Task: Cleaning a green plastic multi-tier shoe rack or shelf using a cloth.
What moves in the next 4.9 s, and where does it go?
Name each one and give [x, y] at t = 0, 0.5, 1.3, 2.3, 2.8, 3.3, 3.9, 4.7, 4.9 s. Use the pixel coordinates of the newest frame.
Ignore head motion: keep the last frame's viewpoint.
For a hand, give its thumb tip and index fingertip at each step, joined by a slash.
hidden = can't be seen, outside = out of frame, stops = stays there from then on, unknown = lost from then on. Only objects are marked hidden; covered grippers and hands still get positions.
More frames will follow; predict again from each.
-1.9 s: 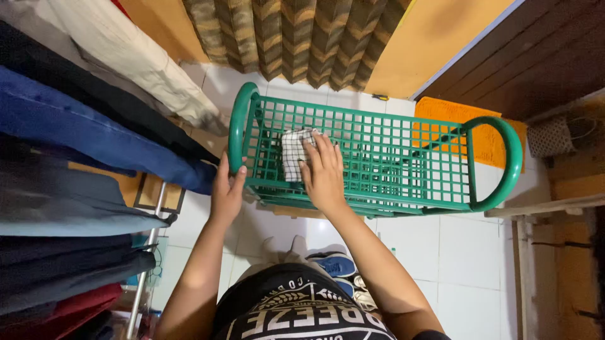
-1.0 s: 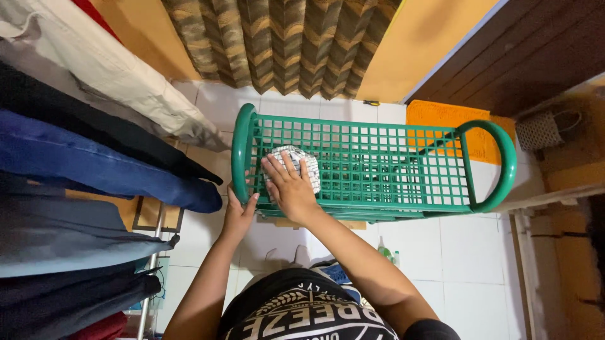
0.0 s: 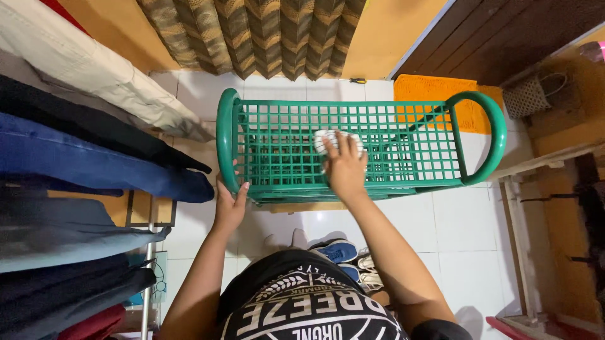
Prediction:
white checkered cloth: [337, 146] [345, 149] [282, 154] [268, 112] [310, 108] [373, 110] [440, 112] [357, 133] [393, 135]
left hand: [247, 184]/[232, 165] [247, 183]/[232, 162] [281, 173]/[275, 149] [283, 162]/[270, 143] [282, 160]/[267, 137] stops
right hand: [329, 161]/[326, 138] [339, 159]/[335, 138] [276, 177]/[268, 156] [264, 127]/[253, 107] [307, 123]/[296, 101] [368, 120]/[362, 100] [429, 123]/[437, 106] [345, 156]/[351, 133] [382, 150]/[387, 131]

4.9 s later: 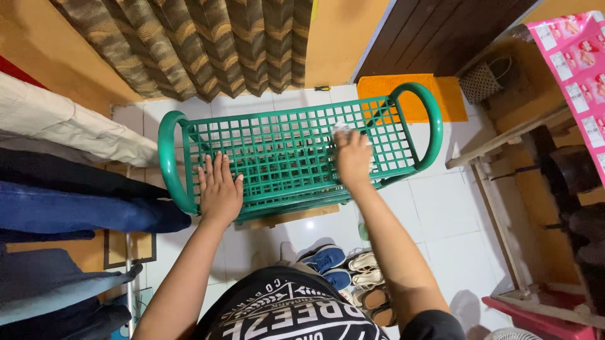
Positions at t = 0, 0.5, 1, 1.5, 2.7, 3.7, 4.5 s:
white checkered cloth: [346, 135] [389, 134] [324, 162] [398, 153] [431, 92] [399, 95] [409, 96]
left hand: [240, 177]/[223, 156] [240, 178]/[223, 158] [242, 178]/[225, 157] [243, 177]/[225, 156] [316, 190]/[300, 151] [318, 192]/[301, 155] [318, 195]/[302, 157]
right hand: [339, 151]/[340, 132] [378, 149]/[389, 134] [316, 184]/[319, 162] [387, 166]/[405, 148] [433, 102]/[445, 76] [392, 92]/[400, 83] [406, 101]/[414, 80]

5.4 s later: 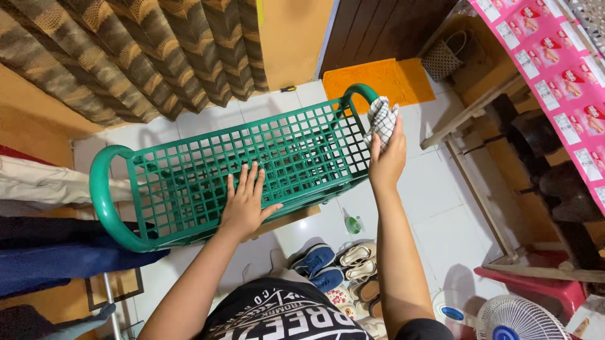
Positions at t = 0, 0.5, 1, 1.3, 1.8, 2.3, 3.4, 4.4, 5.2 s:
white checkered cloth: [381, 121] [386, 143] [371, 95] [360, 88] [358, 93] [378, 101] [330, 139] [122, 162] [125, 147]
left hand: [280, 206]/[260, 170] [281, 205]/[265, 170] [281, 207]/[266, 171] [282, 207]/[266, 172] [284, 208]/[267, 173] [286, 206]/[268, 171] [182, 210]/[175, 194] [164, 229]/[156, 220] [163, 227]/[160, 226]
right hand: [374, 137]/[399, 115] [377, 152]/[405, 140] [369, 108]/[387, 86] [359, 92]/[372, 79] [354, 90]/[360, 81] [374, 115]/[391, 84] [332, 153]/[343, 134] [115, 194]/[102, 162] [116, 144]/[121, 148]

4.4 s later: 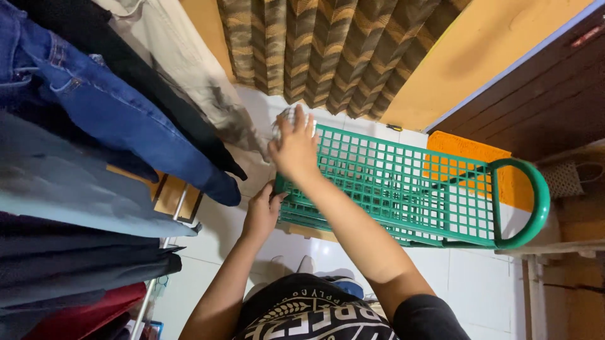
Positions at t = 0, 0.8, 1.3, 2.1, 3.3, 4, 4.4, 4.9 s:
white checkered cloth: [293, 125] [288, 110] [289, 130] [288, 184] [329, 160] [402, 156] [472, 174] [423, 177]
left hand: [281, 194]/[278, 182] [284, 193]/[280, 189] [284, 195]/[285, 188] [281, 208]/[277, 188] [325, 205]/[313, 175] stops
right hand: [271, 145]/[279, 115] [285, 104]/[283, 108] [280, 148]/[278, 126] [291, 213]/[285, 189] [334, 177]/[324, 158] [408, 167]/[407, 151] [469, 184]/[477, 173] [425, 195]/[426, 176]

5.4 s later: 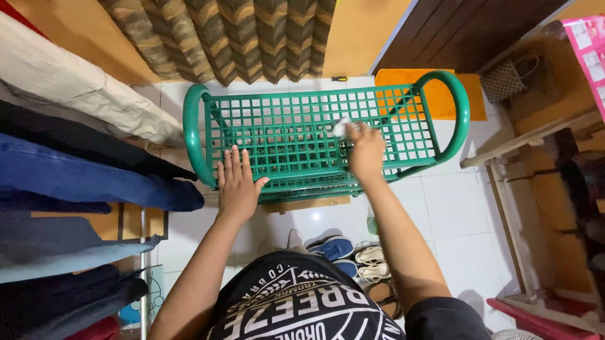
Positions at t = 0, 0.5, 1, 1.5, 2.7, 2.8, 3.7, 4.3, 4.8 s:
white checkered cloth: [347, 129] [420, 126] [352, 160] [412, 152] [357, 161] [353, 163] [245, 190] [284, 219] [289, 234]
left hand: [267, 178]/[242, 150] [270, 181]/[245, 153] [271, 181]/[248, 152] [272, 180]/[249, 152] [228, 186]/[185, 173] [231, 188]/[192, 166] [217, 194]/[192, 176] [267, 213]/[274, 200] [274, 229]/[281, 214]
right hand: [360, 148]/[348, 126] [421, 143]/[427, 122] [356, 183]/[352, 156] [415, 174]/[414, 149] [351, 190]/[346, 162] [347, 190]/[342, 163] [259, 198]/[240, 179] [325, 206]/[287, 201] [319, 245]/[314, 228]

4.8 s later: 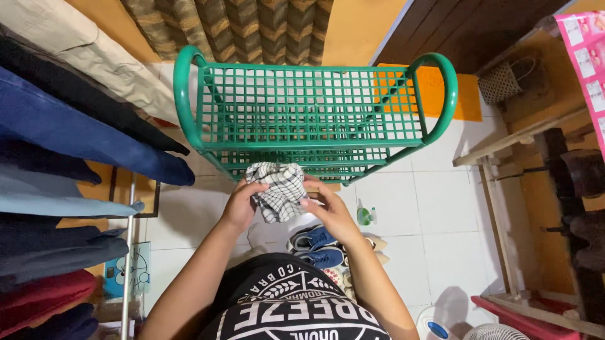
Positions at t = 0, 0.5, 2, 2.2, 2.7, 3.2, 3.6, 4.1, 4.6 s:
white checkered cloth: [277, 191] [281, 202] [299, 188] [301, 191] [309, 190] [292, 193] [298, 195] [304, 217] [288, 205]
left hand: [263, 186]/[271, 173] [274, 199]/[272, 188] [289, 206]/[289, 199] [285, 198]/[289, 192] [267, 191]/[265, 185] [269, 196]/[278, 183] [283, 208]/[284, 182] [287, 222]/[295, 194] [287, 213]/[281, 196]
right hand: [305, 201]/[302, 186] [307, 215]/[311, 198] [316, 195]/[309, 198] [309, 196]/[308, 186] [313, 194]/[313, 186] [303, 198]/[303, 186] [306, 198]/[312, 180] [312, 217]/[317, 183] [296, 216]/[305, 198]

